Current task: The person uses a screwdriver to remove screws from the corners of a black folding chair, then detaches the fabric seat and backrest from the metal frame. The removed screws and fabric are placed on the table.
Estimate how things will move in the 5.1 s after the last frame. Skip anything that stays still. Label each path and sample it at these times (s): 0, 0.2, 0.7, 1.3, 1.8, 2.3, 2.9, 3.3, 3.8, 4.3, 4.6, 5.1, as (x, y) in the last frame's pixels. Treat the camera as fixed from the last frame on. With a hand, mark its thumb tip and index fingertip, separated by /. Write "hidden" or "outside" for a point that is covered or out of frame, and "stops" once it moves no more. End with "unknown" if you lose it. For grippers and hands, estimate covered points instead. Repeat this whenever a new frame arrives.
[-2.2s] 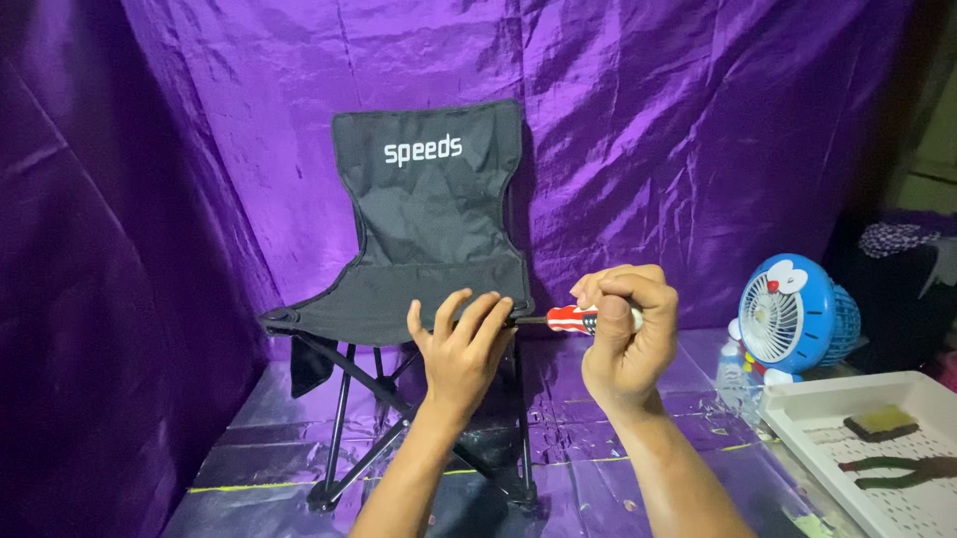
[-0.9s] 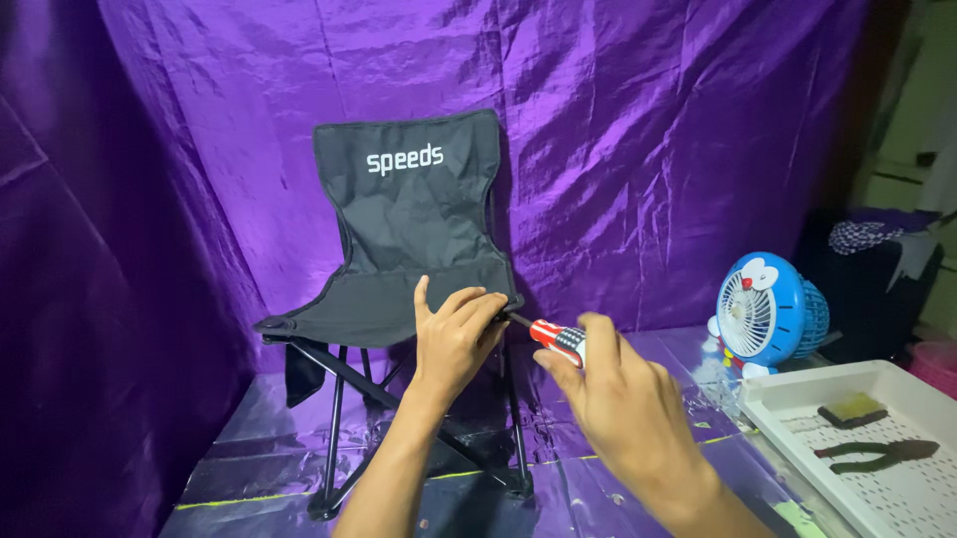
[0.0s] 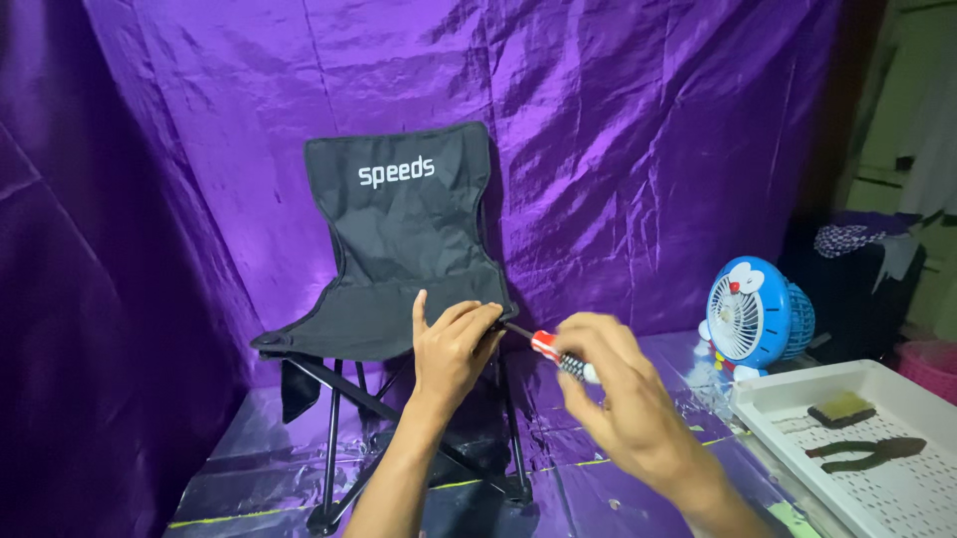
right hand: (560, 373)/(564, 350) (576, 351)/(591, 333) (558, 360)/(579, 349) (579, 373)/(585, 341) (574, 364)/(582, 333) (554, 357)/(577, 325) (569, 367)/(568, 319) (572, 361)/(572, 329) (595, 346)/(590, 320) (576, 350)/(597, 319) (593, 372)/(585, 331) (586, 388)/(570, 357)

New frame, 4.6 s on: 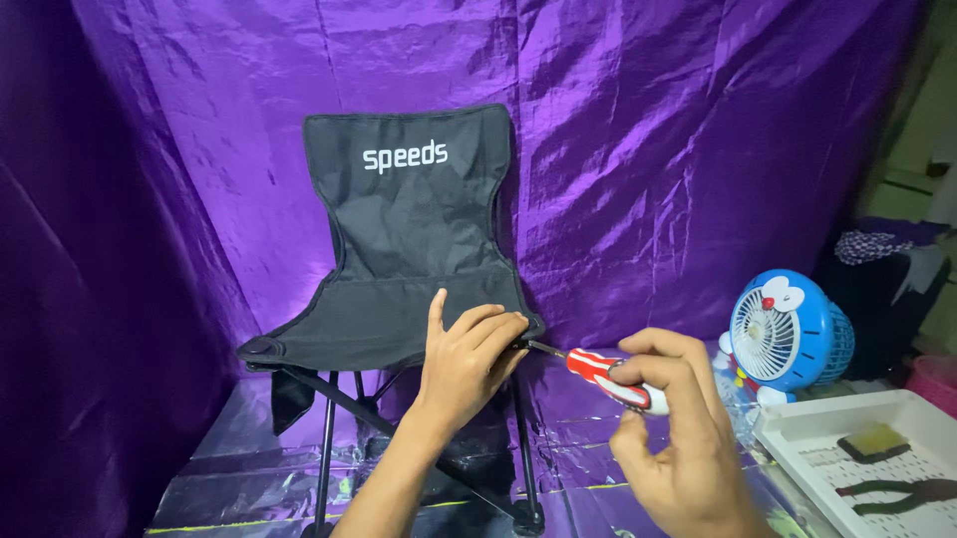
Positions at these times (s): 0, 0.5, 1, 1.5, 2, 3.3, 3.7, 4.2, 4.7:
flag-pattern screwdriver: (595, 369) (589, 381) (642, 440) (563, 371) (565, 374) (658, 493) stops
left hand: (524, 353)/(524, 323) (522, 353)/(523, 322) (525, 351)/(526, 322) (528, 354)/(527, 323) (529, 357)/(528, 327) (537, 420)/(543, 394) (587, 481)/(601, 453) (587, 469)/(600, 441) (521, 452)/(523, 421)
right hand: (629, 413)/(625, 365) (623, 436)/(607, 399) (673, 347)/(677, 331) (534, 342)/(548, 346) (539, 345)/(548, 342) (601, 447)/(602, 449) (605, 459)/(605, 450) (679, 459)/(682, 449) (611, 449)/(611, 447)

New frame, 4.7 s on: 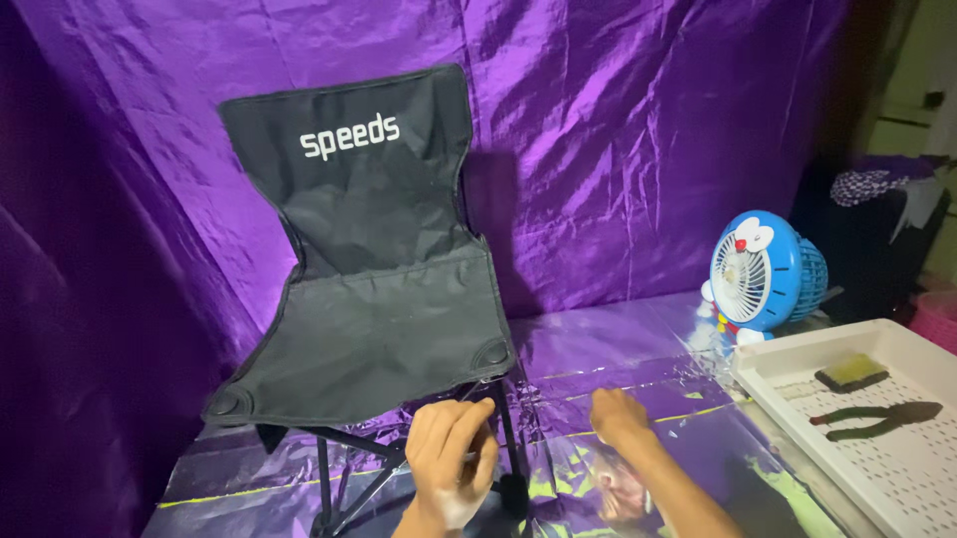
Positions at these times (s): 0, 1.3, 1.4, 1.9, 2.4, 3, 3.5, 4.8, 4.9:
flag-pattern screwdriver: (625, 462) (625, 462) (625, 462) (625, 462) (614, 405) (473, 471) (418, 504) (559, 455) (570, 448)
left hand: (490, 430)/(486, 400) (492, 363)/(494, 348) (495, 365)/(490, 353) (490, 359)/(495, 348) (491, 429)/(493, 405) (444, 391)/(456, 365) (247, 354)/(280, 358) (514, 432)/(514, 431) (525, 432)/(522, 433)
right hand: (601, 409)/(602, 407) (520, 344)/(516, 332) (514, 355)/(505, 339) (593, 401)/(607, 381) (609, 386)/(605, 361) (540, 400)/(544, 380) (475, 456)/(464, 428) (601, 437)/(594, 400) (611, 431)/(610, 397)

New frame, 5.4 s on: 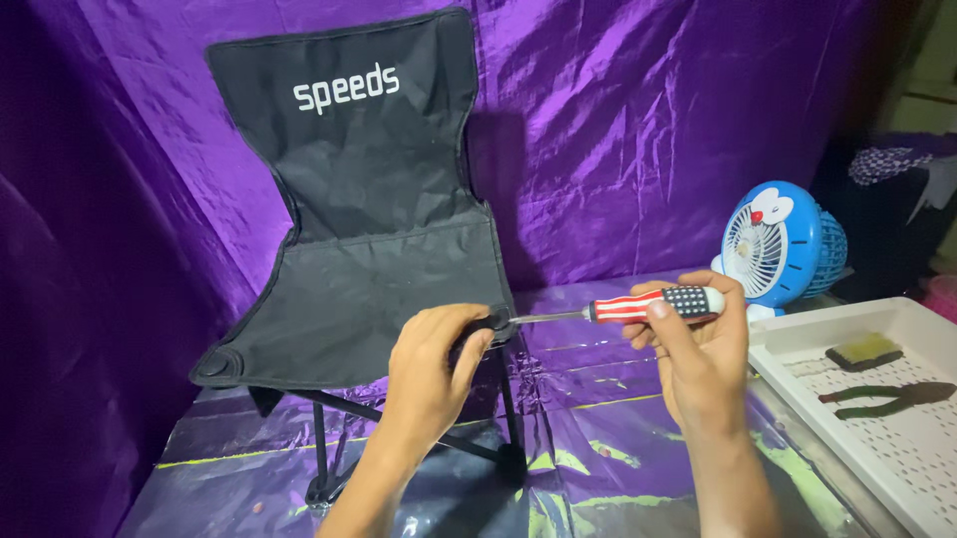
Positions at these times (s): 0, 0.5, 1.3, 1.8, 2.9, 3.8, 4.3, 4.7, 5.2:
flag-pattern screwdriver: (628, 308) (614, 305) (615, 348) (616, 351) (553, 309) (304, 391) (258, 397) (269, 416) (305, 415)
left hand: (487, 333)/(483, 313) (493, 351)/(495, 324) (497, 349)/(497, 323) (496, 347)/(496, 316) (505, 308)/(501, 296) (174, 388)/(199, 379) (231, 381)/(244, 369) stops
right hand: (656, 306)/(683, 278) (641, 308)/(673, 273) (640, 368)/(660, 347) (645, 344)/(655, 353) (527, 317)/(524, 319) (347, 388)/(331, 370) (332, 389)/(312, 370) (321, 413)/(308, 393) (339, 402)/(334, 411)

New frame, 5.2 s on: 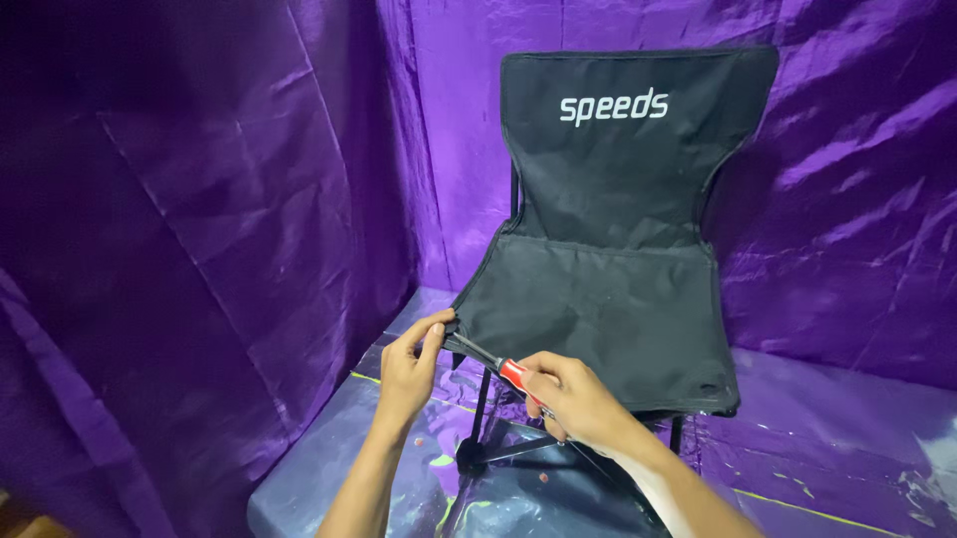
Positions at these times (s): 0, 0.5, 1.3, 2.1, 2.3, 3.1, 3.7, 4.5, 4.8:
flag-pattern screwdriver: (517, 375) (538, 353) (505, 313) (651, 348) (745, 373) (895, 481) (918, 466) (740, 324) (763, 284)
black plastic cap pin: hidden hidden hidden (585, 360) (647, 392) (811, 475) (842, 501) outside outside
black plastic cap pin: (453, 327) (456, 324) (458, 313) (624, 348) (727, 365) (865, 485) outside stops
left hand: (440, 324)/(447, 314) (449, 331)/(454, 315) (447, 290)/(458, 295) (576, 340)/(587, 313) (667, 354)/(667, 330) (840, 488)/(838, 473) (862, 533)/(871, 501) (465, 320)/(468, 306) (470, 292)/(479, 289)
right hand: (524, 374)/(514, 379) (552, 363)/(538, 351) (476, 312)/(480, 319) (618, 349)/(615, 342) (704, 361)/(706, 353) (873, 478)/(889, 488) (879, 444)/(894, 457) (701, 323)/(704, 331) (725, 267)/(730, 279)

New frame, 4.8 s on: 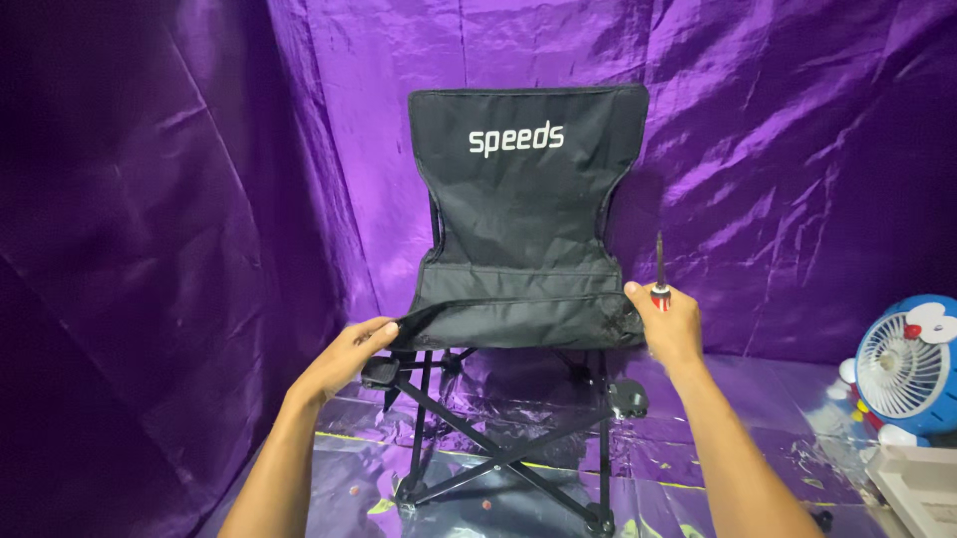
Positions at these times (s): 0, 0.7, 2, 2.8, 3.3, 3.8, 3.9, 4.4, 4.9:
black folding chair: (519, 291) (521, 299) (501, 308) (512, 312) (516, 307) (506, 312) (505, 313) (541, 341) (549, 346)
flag-pattern screwdriver: (661, 297) (643, 337) (641, 424) (703, 347) (643, 433) (605, 448) (629, 440) (724, 371) (729, 371)
left hand: (395, 333)/(406, 329) (420, 348)/(425, 349) (370, 356)/(385, 376) (501, 384)/(507, 410) (410, 290)/(409, 290) (427, 296)/(430, 292) (428, 305)/(432, 298) (482, 355)/(483, 337) (490, 377)/(500, 356)
right hand: (628, 286)/(635, 296) (620, 333)/(627, 344) (643, 383)/(628, 362) (700, 310)/(686, 304) (612, 414)/(604, 386) (587, 414)/(572, 400) (627, 398)/(605, 389) (749, 321)/(715, 325) (747, 323)/(714, 327)

